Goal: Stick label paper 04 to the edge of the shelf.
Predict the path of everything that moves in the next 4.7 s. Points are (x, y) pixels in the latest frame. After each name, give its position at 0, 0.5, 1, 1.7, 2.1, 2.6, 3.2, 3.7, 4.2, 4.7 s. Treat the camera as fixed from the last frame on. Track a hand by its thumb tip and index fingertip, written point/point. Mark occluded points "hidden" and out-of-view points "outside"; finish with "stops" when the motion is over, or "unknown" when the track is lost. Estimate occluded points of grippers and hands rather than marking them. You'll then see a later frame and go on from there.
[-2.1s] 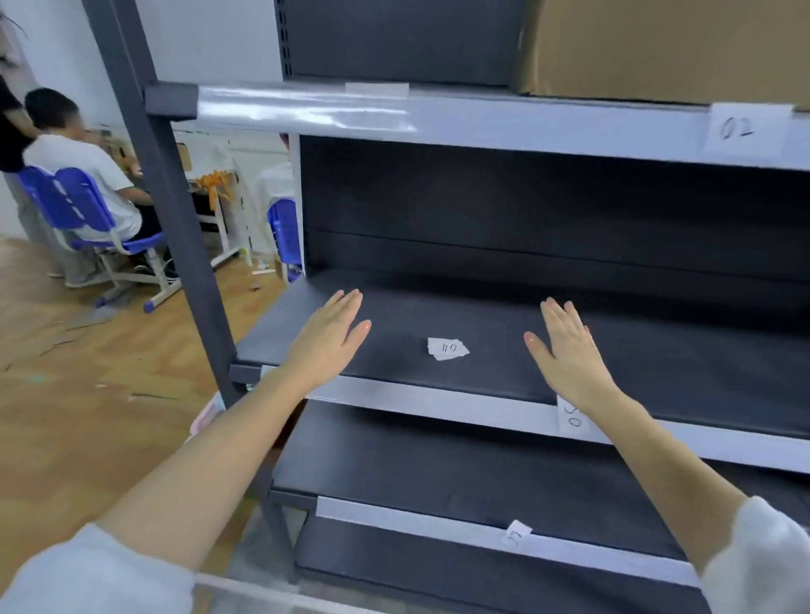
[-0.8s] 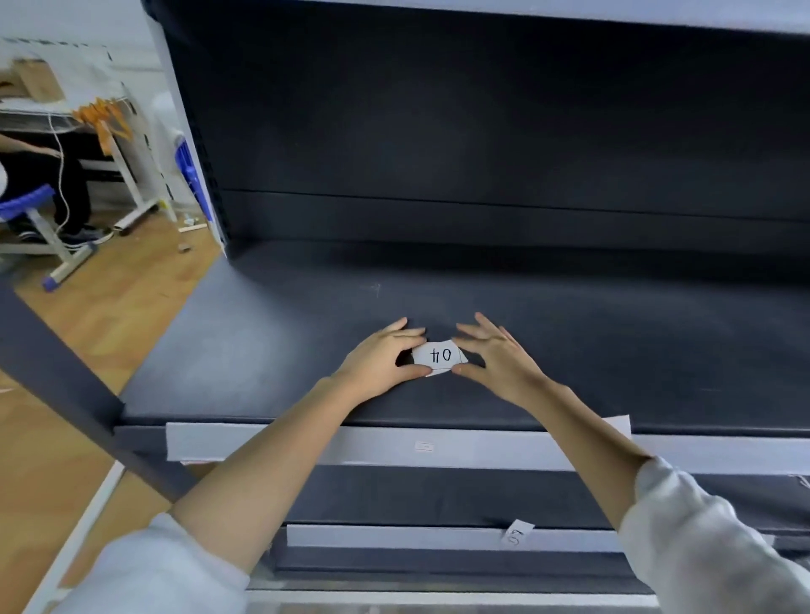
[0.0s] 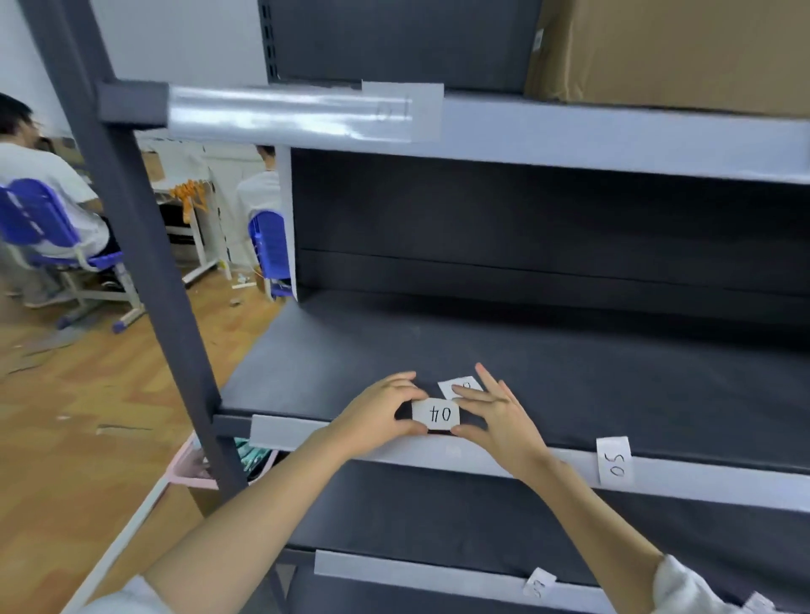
white paper label 04: (435, 414) (428, 360) (411, 396) (398, 398) (382, 397) (392, 407) (388, 416) (386, 428) (385, 435) (384, 442)
left hand: (429, 425)/(430, 395) (449, 378)/(455, 387) (385, 399)/(386, 407) (381, 381)/(382, 388) (365, 382)/(366, 388) (354, 421)/(359, 415) (344, 439)/(364, 424) (341, 438)/(357, 417) (349, 427)/(370, 417) (353, 433)/(371, 429)
right hand: (447, 420)/(445, 392) (451, 373)/(458, 356) (446, 390)/(439, 371) (423, 385)/(417, 380) (405, 380)/(401, 382) (417, 401)/(412, 408) (409, 405)/(405, 411) (408, 417)/(402, 423) (408, 420)/(405, 427) (416, 425)/(412, 434)

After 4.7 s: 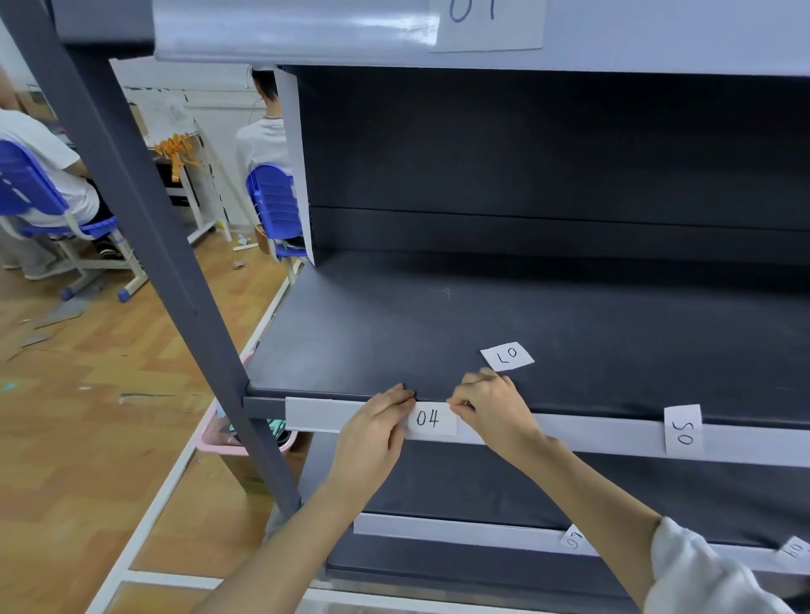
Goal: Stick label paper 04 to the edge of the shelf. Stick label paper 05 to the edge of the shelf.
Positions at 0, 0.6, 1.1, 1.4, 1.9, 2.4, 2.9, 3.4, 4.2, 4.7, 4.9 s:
white paper label 05: (683, 429) (683, 429) (683, 429) (683, 429) (683, 429) (683, 429) (687, 431) (711, 427) (691, 420) (684, 430) (683, 433)
left hand: (399, 413)/(415, 406) (401, 417)/(415, 413) (419, 386)/(412, 353) (568, 481)/(540, 426) (681, 503)/(638, 435) (658, 411)/(647, 378) (651, 421)/(642, 423) (641, 414)/(651, 418) (652, 401)/(647, 400) stops
right hand: (463, 399)/(459, 409) (472, 399)/(467, 412) (536, 387)/(534, 355) (683, 505)/(674, 441) (792, 532)/(782, 462) (725, 411)/(693, 385) (672, 400)/(654, 405) (703, 403)/(715, 408) (702, 407)/(718, 414) (711, 413)/(701, 422) (710, 416)/(702, 426)

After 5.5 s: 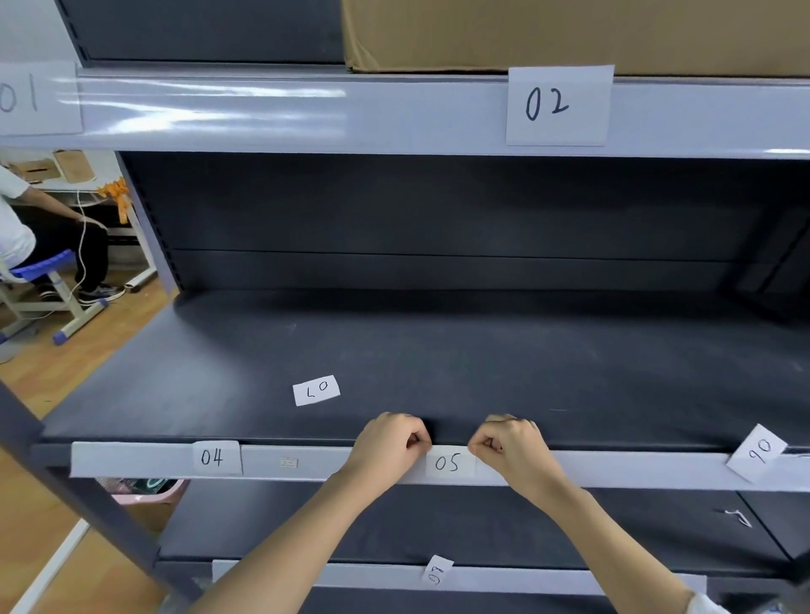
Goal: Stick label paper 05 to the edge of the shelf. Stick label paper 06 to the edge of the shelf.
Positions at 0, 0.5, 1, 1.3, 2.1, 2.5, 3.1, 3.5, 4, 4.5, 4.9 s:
white paper label 06: (756, 452) (756, 452) (756, 452) (756, 452) (756, 452) (756, 452) (756, 452) (771, 463) (750, 453) (730, 448) (744, 441)
left hand: (418, 436)/(425, 444) (417, 437)/(425, 445) (411, 406)/(410, 393) (393, 419)/(372, 382) (531, 549)/(502, 477) (693, 525)/(653, 458) (725, 439)/(691, 395) (785, 433)/(769, 425) (743, 419)/(752, 427) (712, 424)/(715, 424) (714, 435)/(720, 426)
right hand: (477, 442)/(477, 456) (483, 444)/(481, 453) (477, 426)/(473, 404) (502, 435)/(510, 390) (657, 590)/(674, 519) (797, 558)/(806, 492) (781, 450)/(776, 412) (770, 441)/(751, 408) (767, 438)/(734, 429) (741, 435)/(731, 445) (759, 413)/(743, 423)

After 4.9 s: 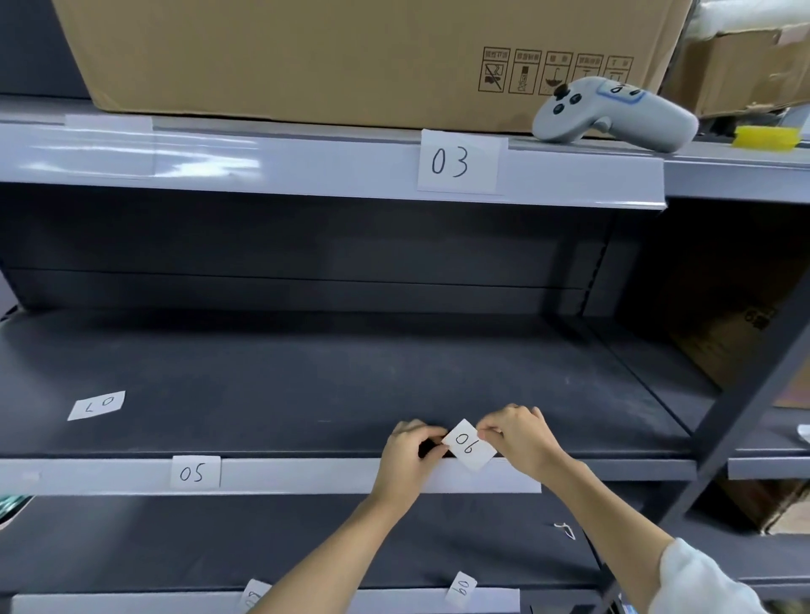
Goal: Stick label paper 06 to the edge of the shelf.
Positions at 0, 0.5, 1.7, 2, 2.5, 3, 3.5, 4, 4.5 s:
white paper label 06: (468, 444) (482, 454) (480, 468) stops
left hand: (444, 440)/(452, 432) (448, 430)/(456, 419) (452, 445)/(462, 447) (451, 446)/(462, 446) (455, 440)/(460, 426) (443, 456)/(436, 412) (362, 497)/(344, 435) (99, 608)/(92, 525) (27, 539)/(22, 475)
right hand: (487, 419)/(482, 430) (497, 423)/(506, 440) (509, 449)/(500, 460) (511, 452)/(501, 461) (509, 448)/(502, 451) (482, 457)/(481, 414) (413, 485)/(422, 434) (199, 595)/(235, 515) (120, 514)/(154, 452)

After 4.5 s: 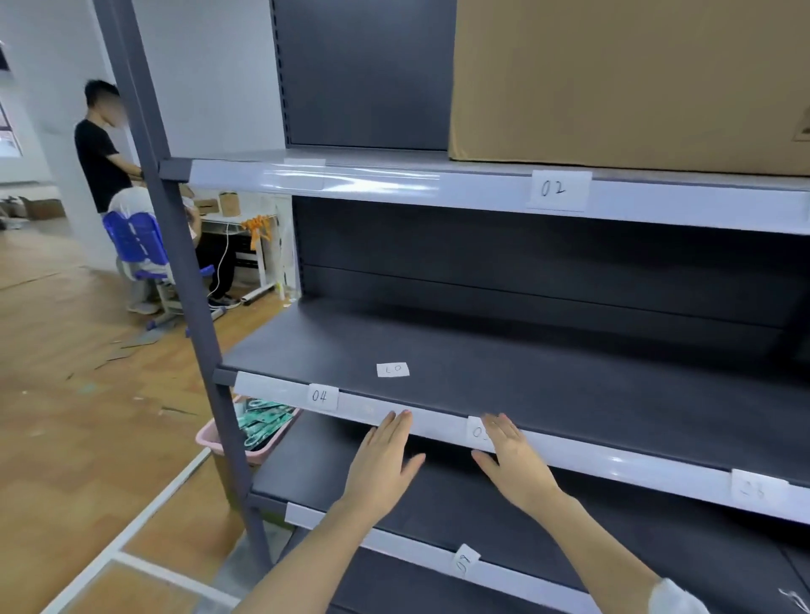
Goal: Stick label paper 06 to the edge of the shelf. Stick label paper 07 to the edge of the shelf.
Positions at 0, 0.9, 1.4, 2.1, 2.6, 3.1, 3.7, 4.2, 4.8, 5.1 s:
white paper label 07: (392, 370) (393, 368) (395, 365) (331, 448) (288, 487) (323, 490) (337, 485) (343, 481) (342, 505) (347, 499)
left hand: (422, 443)/(408, 401) (384, 371)/(388, 356) (385, 370)/(383, 367) (313, 462)/(317, 452) (269, 497)/(287, 481) (310, 498)/(319, 486) (332, 495)/(337, 484) (339, 487)/(341, 474) (338, 489)/(341, 492) (326, 488)/(330, 482)
right hand: (472, 443)/(480, 406) (389, 368)/(395, 350) (392, 370)/(401, 347) (332, 459)/(352, 430) (287, 493)/(307, 464) (321, 498)/(330, 478) (344, 491)/(349, 475) (352, 490)/(344, 493) (346, 492)/(344, 493) (356, 493)/(354, 494)

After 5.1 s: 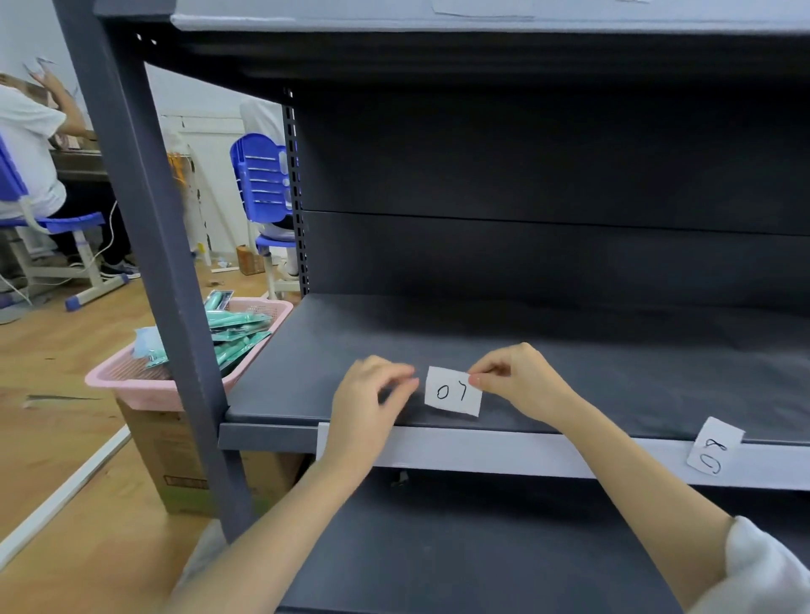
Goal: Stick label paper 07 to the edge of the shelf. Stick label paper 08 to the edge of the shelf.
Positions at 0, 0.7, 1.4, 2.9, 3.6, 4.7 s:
white paper label 07: (453, 391) (457, 414) (454, 443) stops
white paper label 08: (714, 447) (714, 447) (714, 447) (714, 447) (714, 447) (730, 458)
left hand: (410, 371)/(413, 364) (417, 436)/(423, 435) (417, 431)/(422, 441) (423, 379)/(421, 351) (642, 404)/(632, 371) (692, 435)/(697, 433)
right hand: (470, 375)/(463, 382) (473, 394)/(467, 399) (466, 419)/(463, 425) (511, 401)/(512, 371) (693, 408)/(661, 389) (745, 431)/(756, 447)

